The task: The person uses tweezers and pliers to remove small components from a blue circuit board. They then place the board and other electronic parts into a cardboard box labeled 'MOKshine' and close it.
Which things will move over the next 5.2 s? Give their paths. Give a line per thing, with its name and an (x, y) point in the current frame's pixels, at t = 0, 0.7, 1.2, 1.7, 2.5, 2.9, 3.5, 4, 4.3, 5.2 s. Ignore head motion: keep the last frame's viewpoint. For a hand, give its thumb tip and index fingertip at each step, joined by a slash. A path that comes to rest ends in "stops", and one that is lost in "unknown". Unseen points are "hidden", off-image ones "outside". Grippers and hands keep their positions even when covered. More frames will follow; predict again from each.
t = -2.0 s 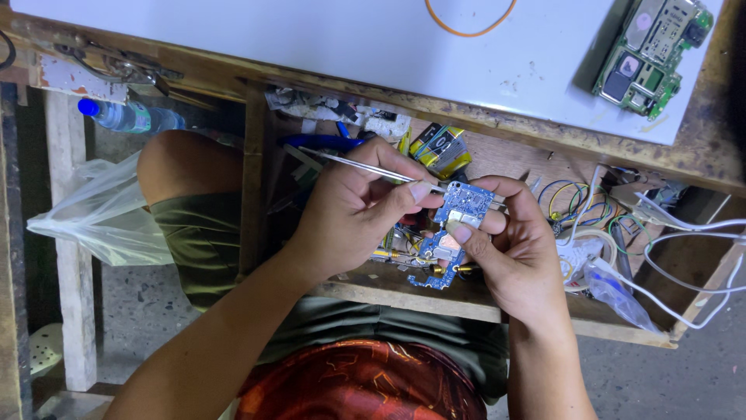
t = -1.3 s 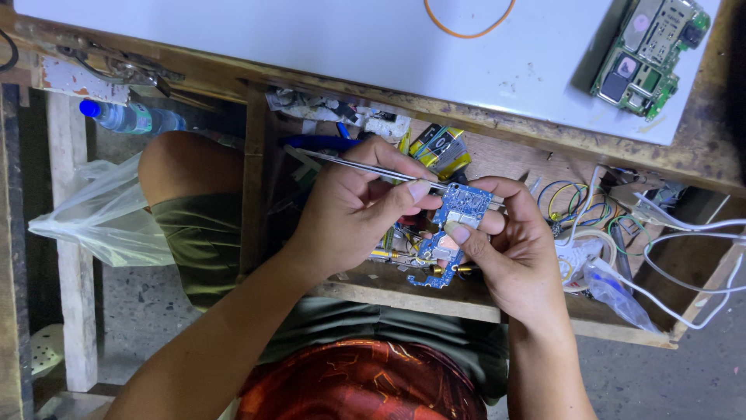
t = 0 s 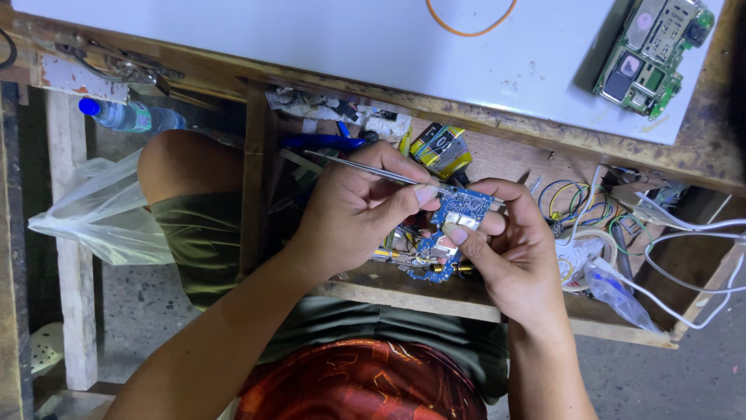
blue circuit board: (449, 229) (448, 233) (447, 236) (444, 236) (448, 238) (448, 238) (447, 241) stops
left hand: (424, 196)/(419, 186) (426, 195)/(411, 178) (425, 197)/(410, 183) stops

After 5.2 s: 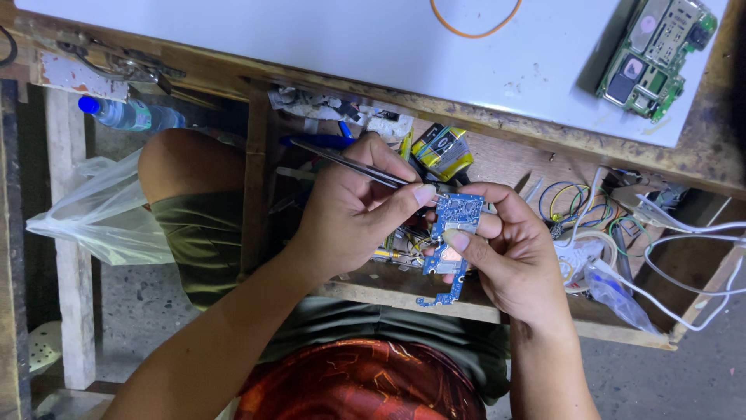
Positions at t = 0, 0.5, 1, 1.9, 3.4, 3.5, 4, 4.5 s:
right hand: (456, 236)/(460, 192) (454, 236)/(458, 192) (452, 234)/(460, 192) (453, 235)/(456, 193) (439, 238)/(441, 202) (439, 239)/(441, 203) (440, 242)/(437, 206) (438, 244)/(436, 208)

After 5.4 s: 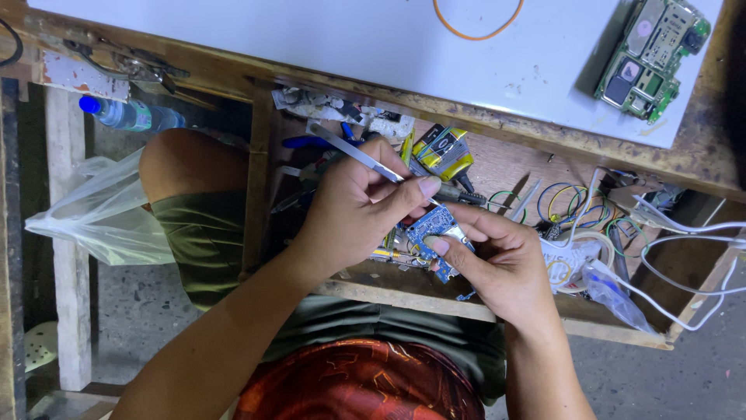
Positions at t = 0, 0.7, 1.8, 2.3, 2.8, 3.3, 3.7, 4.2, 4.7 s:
blue circuit board: (441, 241) (447, 228) (468, 210) (444, 204) (440, 204) stops
metal tweezers: (373, 163) (352, 160) (374, 221) (353, 204) stops
left hand: (427, 187)/(407, 184) (412, 168)/(391, 166) (442, 215)/(438, 193) (423, 178)/(420, 163) (420, 177)/(414, 162) (419, 173)/(412, 161) (419, 174)/(412, 161) (417, 173)/(410, 163) (412, 174)/(413, 161)
right hand: (438, 245)/(435, 210) (452, 231)/(453, 197) (472, 222)/(514, 169) (444, 230)/(480, 179) stops

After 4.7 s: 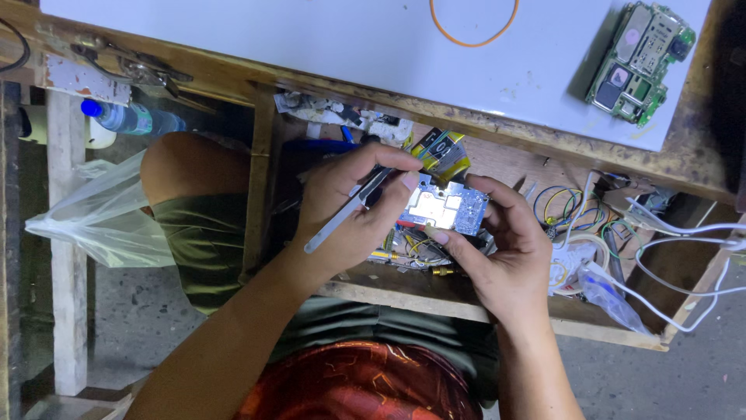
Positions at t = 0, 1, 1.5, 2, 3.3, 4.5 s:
blue circuit board: (437, 205) (463, 208) (460, 207) (460, 216) (470, 212) (454, 218)
metal tweezers: (351, 207) (372, 219) (372, 217) (372, 216) (378, 214) (416, 263)
left hand: (412, 177)/(413, 165) (422, 211)/(426, 185) (428, 220)/(421, 198) (431, 229)/(428, 206) (437, 224)/(437, 204) (446, 241)/(453, 224)
right hand: (440, 236)/(474, 183) (472, 217)/(473, 184) (468, 216)/(472, 172) (471, 217)/(474, 174) (488, 215)/(493, 166) (489, 202)/(473, 194)

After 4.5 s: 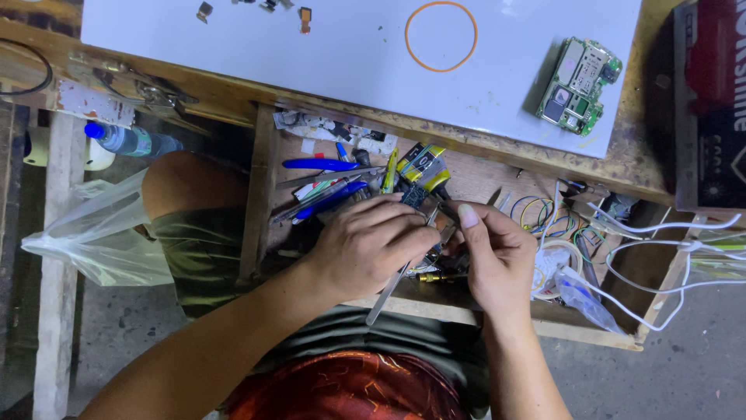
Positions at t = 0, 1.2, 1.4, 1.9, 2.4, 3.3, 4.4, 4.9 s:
blue circuit board: (434, 228) (436, 224) (439, 231) (438, 231) (442, 227) (442, 221) (427, 214) (444, 219)
metal tweezers: (401, 268) (407, 270) (406, 263) (394, 262) (398, 263) (402, 258) (348, 216) (330, 216)
left hand: (427, 248)/(433, 232) (433, 247)/(433, 231) (426, 247)/(428, 226) (419, 240)/(421, 219) (435, 232)/(431, 219) (424, 233)/(425, 215) (388, 192)/(380, 179) (363, 176)/(375, 168)
right hand: (465, 213)/(450, 208) (457, 221)/(444, 211) (474, 217)/(444, 212) (478, 212)/(443, 216) (488, 209)/(450, 208) (441, 234)/(430, 220) (444, 232)/(431, 216) (469, 238)/(453, 220)

